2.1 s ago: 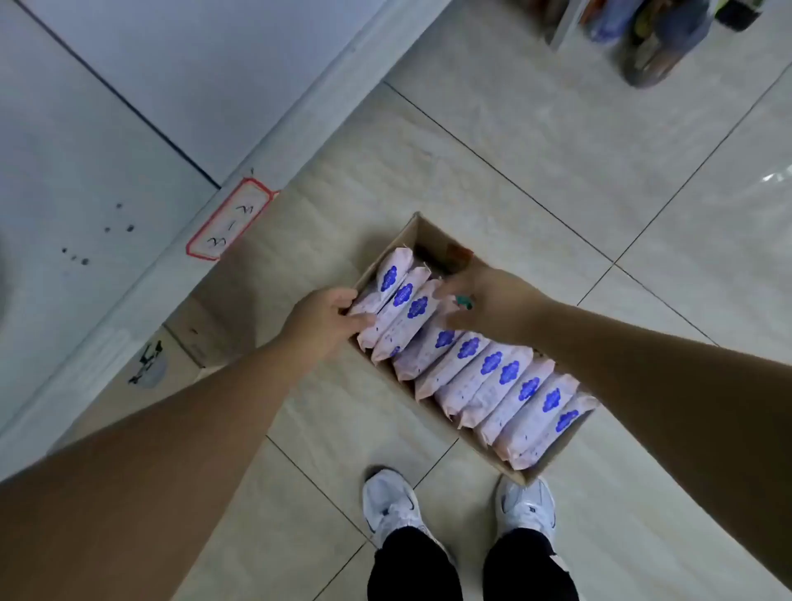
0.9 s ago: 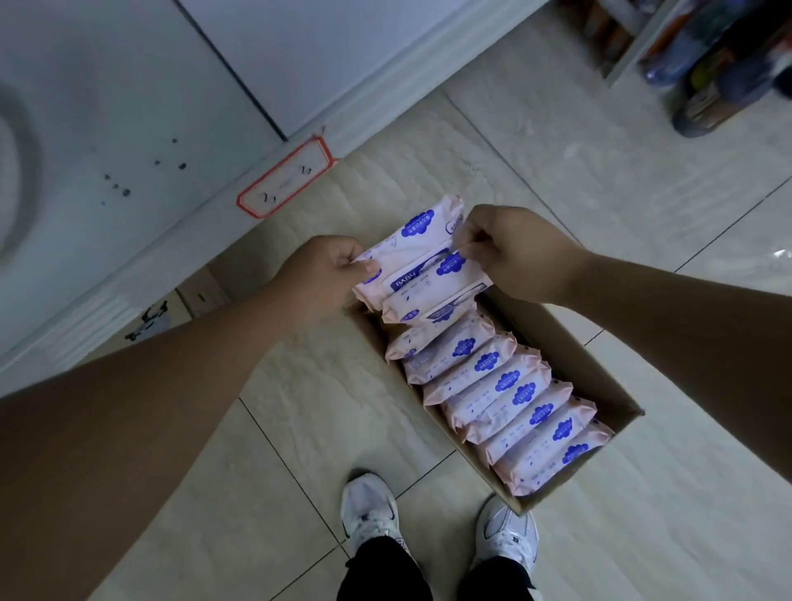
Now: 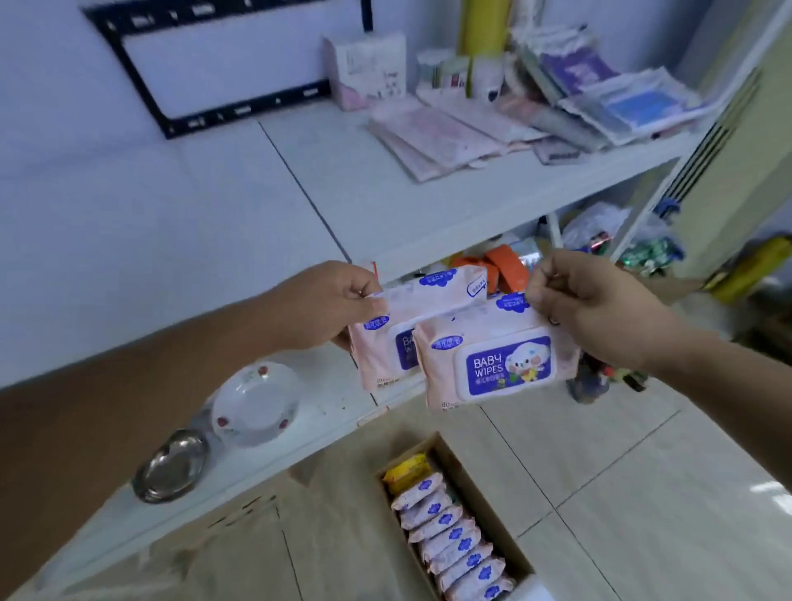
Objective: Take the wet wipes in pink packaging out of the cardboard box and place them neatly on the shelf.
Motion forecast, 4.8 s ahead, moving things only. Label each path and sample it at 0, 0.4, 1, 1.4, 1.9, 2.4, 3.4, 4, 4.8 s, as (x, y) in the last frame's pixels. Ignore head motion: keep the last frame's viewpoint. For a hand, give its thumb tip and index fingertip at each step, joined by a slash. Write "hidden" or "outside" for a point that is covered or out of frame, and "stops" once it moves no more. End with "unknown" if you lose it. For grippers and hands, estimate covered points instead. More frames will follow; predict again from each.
pink baby wipes pack: (415, 322) (99, 193) outside outside outside outside outside stops
pink baby wipes pack: (497, 353) (343, 234) outside outside outside outside outside outside outside
left hand: (383, 309)/(374, 321) (8, 159)/outside outside outside outside outside outside outside (417, 421)/(405, 422)
right hand: (532, 290)/(535, 300) (380, 121)/(378, 135) outside outside outside outside outside (53, 205)/(80, 208) (459, 455)/(467, 453)

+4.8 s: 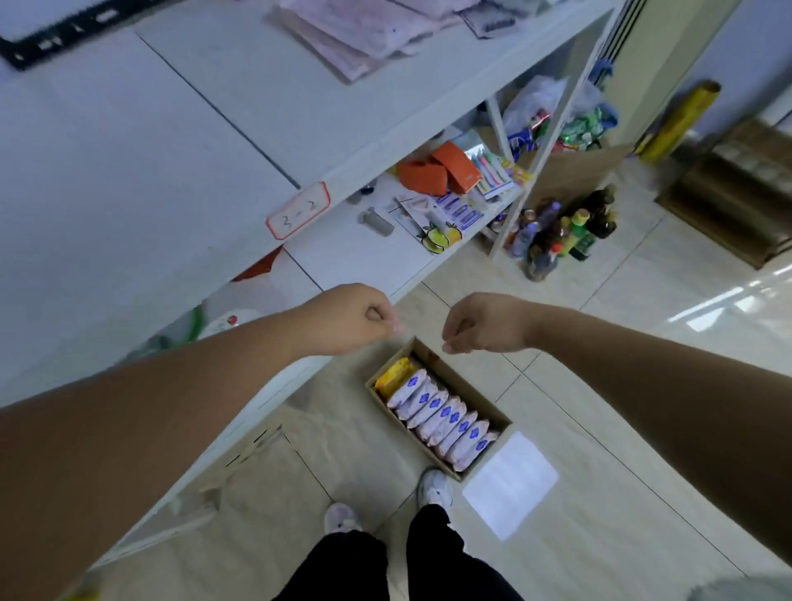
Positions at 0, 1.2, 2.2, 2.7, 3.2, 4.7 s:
pink baby wipes pack: (407, 388) (412, 383) (413, 361) (476, 294) (209, 55) outside
pink baby wipes pack: (417, 399) (420, 395) (429, 378) (493, 331) (274, 152) outside
left hand: (403, 329)/(393, 332) (409, 404)/(401, 393) (397, 362)/(389, 367) (457, 287)/(440, 290) (157, 64)/(89, 78) outside
right hand: (445, 349)/(451, 346) (440, 390)/(420, 382) (442, 371)/(450, 374) (514, 299)/(518, 307) (326, 3)/(339, 44) outside

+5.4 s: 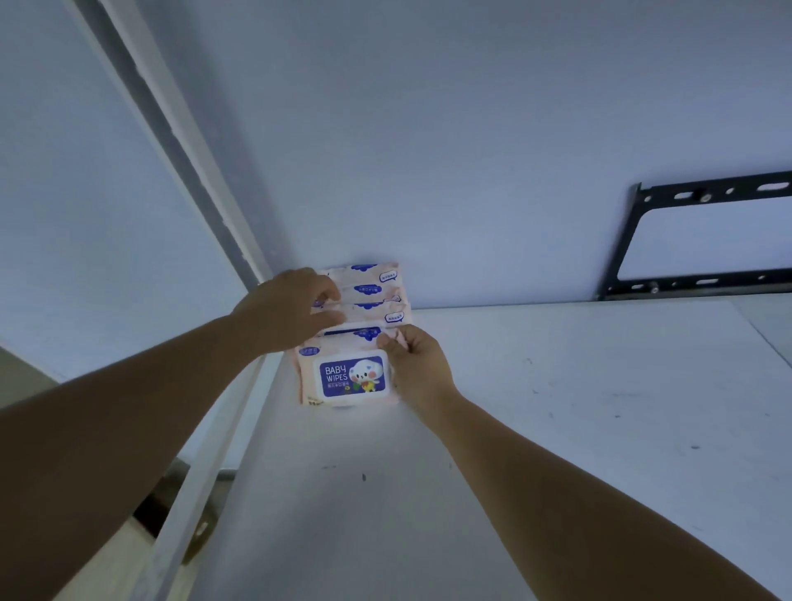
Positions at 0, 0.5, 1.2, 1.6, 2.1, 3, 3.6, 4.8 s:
pink baby wipes pack: (349, 369) (353, 357) (350, 337) stops
left hand: (345, 317)/(334, 301) (356, 379)/(357, 324) (565, 494)/(550, 491) outside outside outside outside outside
right hand: (380, 335)/(378, 345) (423, 340)/(441, 361) (707, 536)/(687, 525) outside outside outside outside outside

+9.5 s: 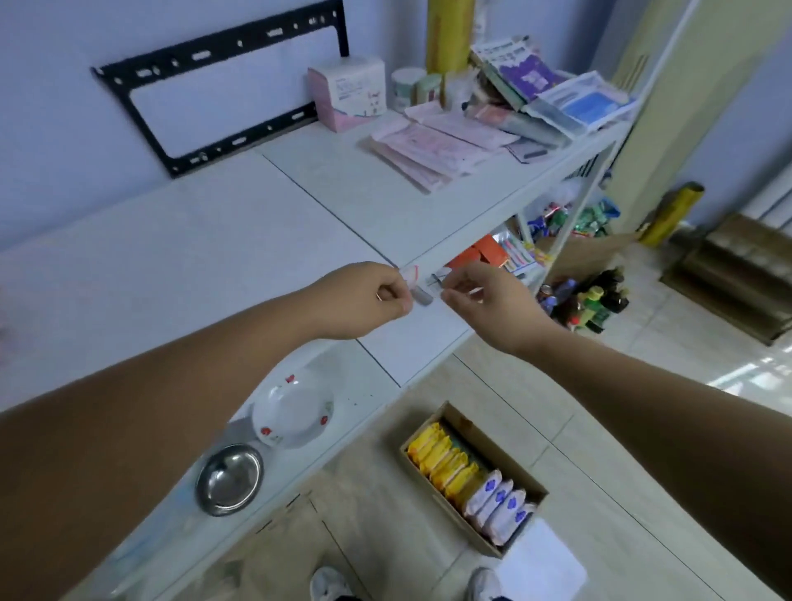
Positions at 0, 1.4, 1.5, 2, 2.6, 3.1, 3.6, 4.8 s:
pink baby wipes pack: (483, 493) (483, 493) (488, 492) (482, 495) (477, 459) (502, 378) (423, 234) outside
pink baby wipes pack: (494, 504) (494, 504) (494, 504) (494, 507) (487, 484) (536, 412) (550, 286) outside
left hand: (412, 306)/(408, 308) (486, 510)/(475, 506) (488, 508)/(474, 499) (473, 511)/(464, 508) (468, 457)/(462, 464) (489, 366)/(488, 374) (380, 219)/(387, 238) outside
right hand: (444, 291)/(444, 293) (520, 494)/(514, 485) (516, 495)/(510, 484) (505, 495)/(496, 487) (501, 470)/(503, 474) (551, 389)/(558, 397) (542, 223)/(552, 238) outside

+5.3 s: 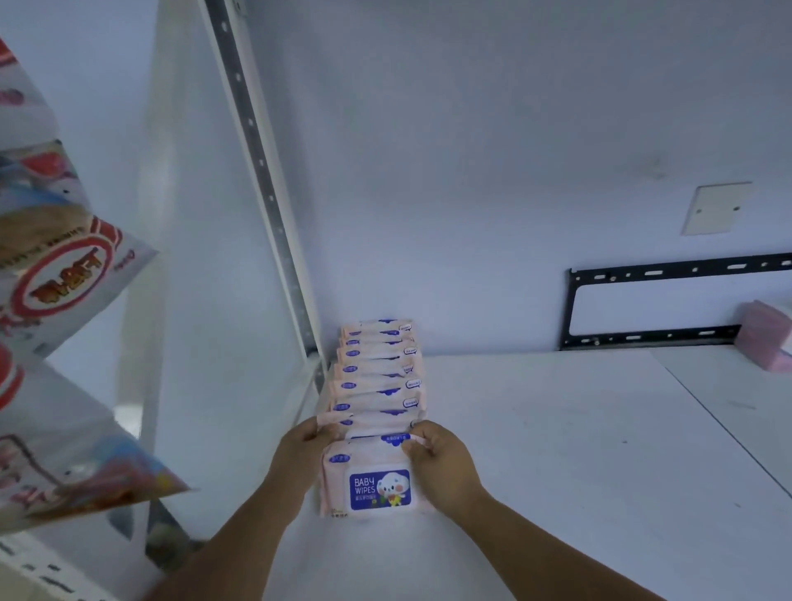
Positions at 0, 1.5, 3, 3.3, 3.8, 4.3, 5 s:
pink baby wipes pack: (369, 424) hidden hidden hidden hidden hidden (435, 576)
pink baby wipes pack: (376, 477) (379, 456) stops
left hand: (340, 431)/(344, 423) outside outside outside outside outside outside
right hand: (409, 441)/(403, 443) outside outside outside outside unknown

